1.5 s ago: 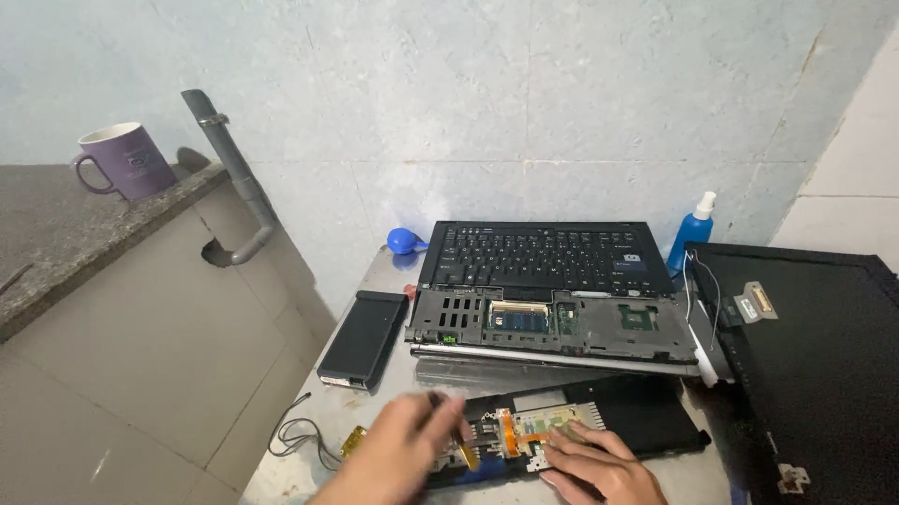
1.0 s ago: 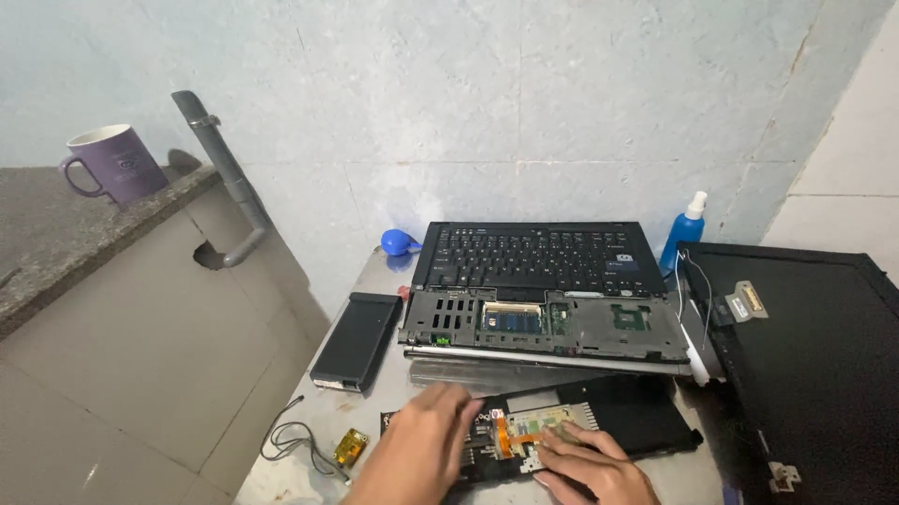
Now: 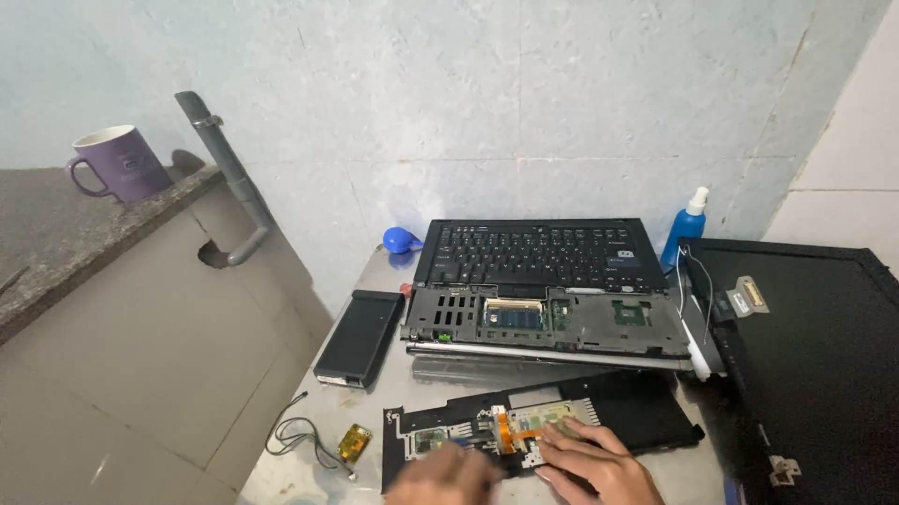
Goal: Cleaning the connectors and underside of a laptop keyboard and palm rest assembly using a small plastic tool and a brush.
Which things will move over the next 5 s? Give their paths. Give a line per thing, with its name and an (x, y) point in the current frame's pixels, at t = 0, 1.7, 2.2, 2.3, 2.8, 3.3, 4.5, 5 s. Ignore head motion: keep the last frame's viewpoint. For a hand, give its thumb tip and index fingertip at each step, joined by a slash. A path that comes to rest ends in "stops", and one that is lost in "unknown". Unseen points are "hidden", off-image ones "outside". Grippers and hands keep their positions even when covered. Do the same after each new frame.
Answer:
small brush with blue bristles: (461, 449) (403, 457) (475, 446) (469, 456) (473, 456) (428, 442) (383, 426) (573, 401)
black laptop palm rest assembly with orange ribbon cable: (541, 428) (542, 432) (540, 434) (541, 433) (541, 434) (538, 435) (520, 437) (526, 431)
left hand: (511, 480)/(499, 471) (402, 471)/(404, 464) (498, 430)/(455, 456) (492, 421)/(448, 449) (496, 416)/(474, 445) (440, 402)/(430, 441) (398, 405)/(375, 443) (585, 405)/(585, 388)
right hand: (543, 475)/(536, 437) (538, 478)/(534, 448) (537, 486)/(534, 453) (537, 484)/(533, 452) (540, 482)/(535, 453) (540, 483)/(534, 449) (531, 474)/(525, 461) (551, 480)/(533, 455)

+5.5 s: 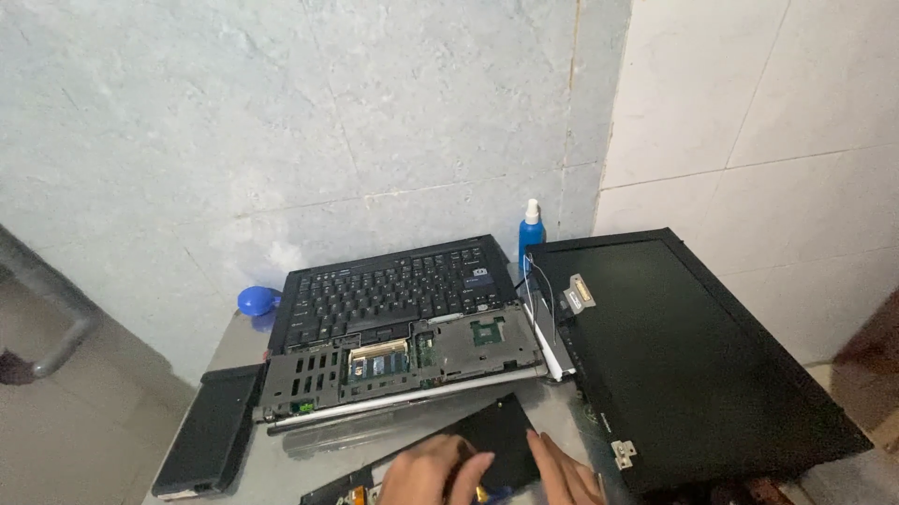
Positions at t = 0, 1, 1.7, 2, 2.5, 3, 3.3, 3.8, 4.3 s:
small brush with blue bristles: (475, 483) (473, 462) (512, 456) (524, 471) (523, 452) (524, 443) (506, 468) (488, 442) (440, 448)
black laptop palm rest assembly with orange ribbon cable: (414, 484) (402, 496) (396, 492) (394, 495) (394, 494) (400, 494) stops
left hand: (490, 456)/(468, 473) (475, 427)/(474, 452) (515, 424)/(504, 449) (533, 438)/(522, 470) (527, 435)/(524, 451) (536, 442)/(538, 441) (516, 441)/(514, 467) (513, 462)/(508, 434) (437, 426)/(446, 448)
right hand: (500, 495)/(526, 435) (514, 497)/(521, 451) (559, 456)/(547, 433) (550, 468)/(543, 434) (551, 438)/(549, 429) (568, 461)/(548, 438) (518, 483)/(543, 441) (549, 472)/(533, 453) (517, 504)/(532, 446)

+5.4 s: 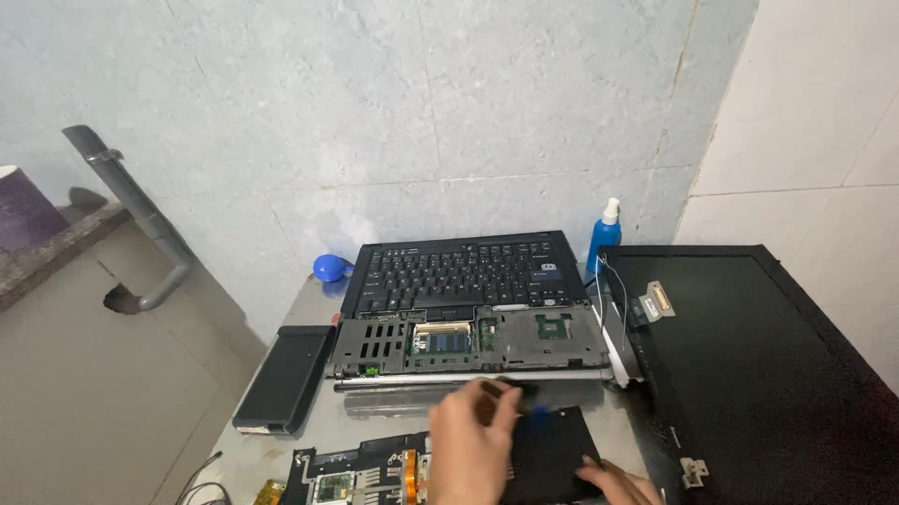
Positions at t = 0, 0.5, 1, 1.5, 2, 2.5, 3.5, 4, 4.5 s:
small brush with blue bristles: (514, 403) (413, 426) (485, 454) (455, 458) (468, 485) (481, 459) (436, 471) (416, 480) (383, 457)
left hand: (516, 395)/(520, 400) (418, 414)/(413, 414) (511, 427)/(503, 425) (485, 490)/(488, 473) (483, 486)/(483, 475) (490, 463)/(500, 446) (450, 468)/(453, 464) (430, 474)/(427, 475) (393, 454)/(398, 450)

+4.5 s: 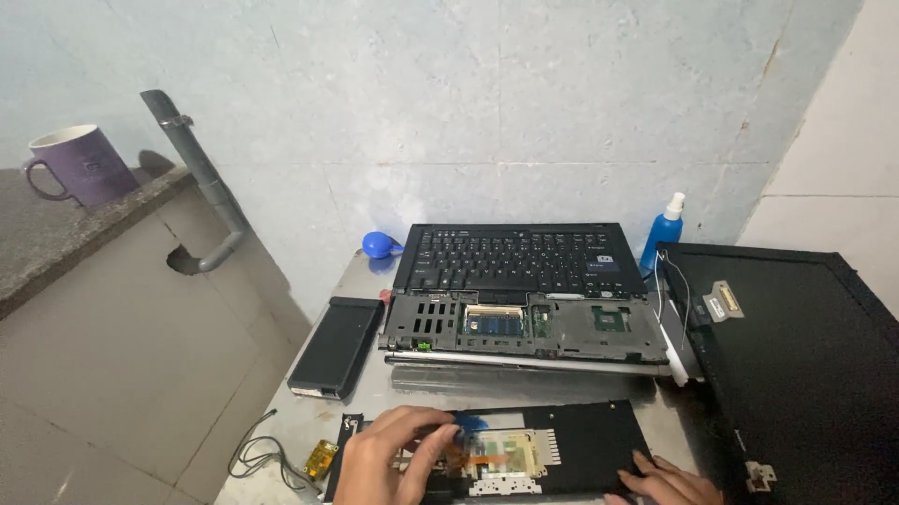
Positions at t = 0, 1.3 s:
small brush with blue bristles: (440, 428) (411, 452)
left hand: (451, 425)/(454, 423) (425, 441)/(420, 441)
right hand: (605, 500)/(612, 473) outside/(617, 472)

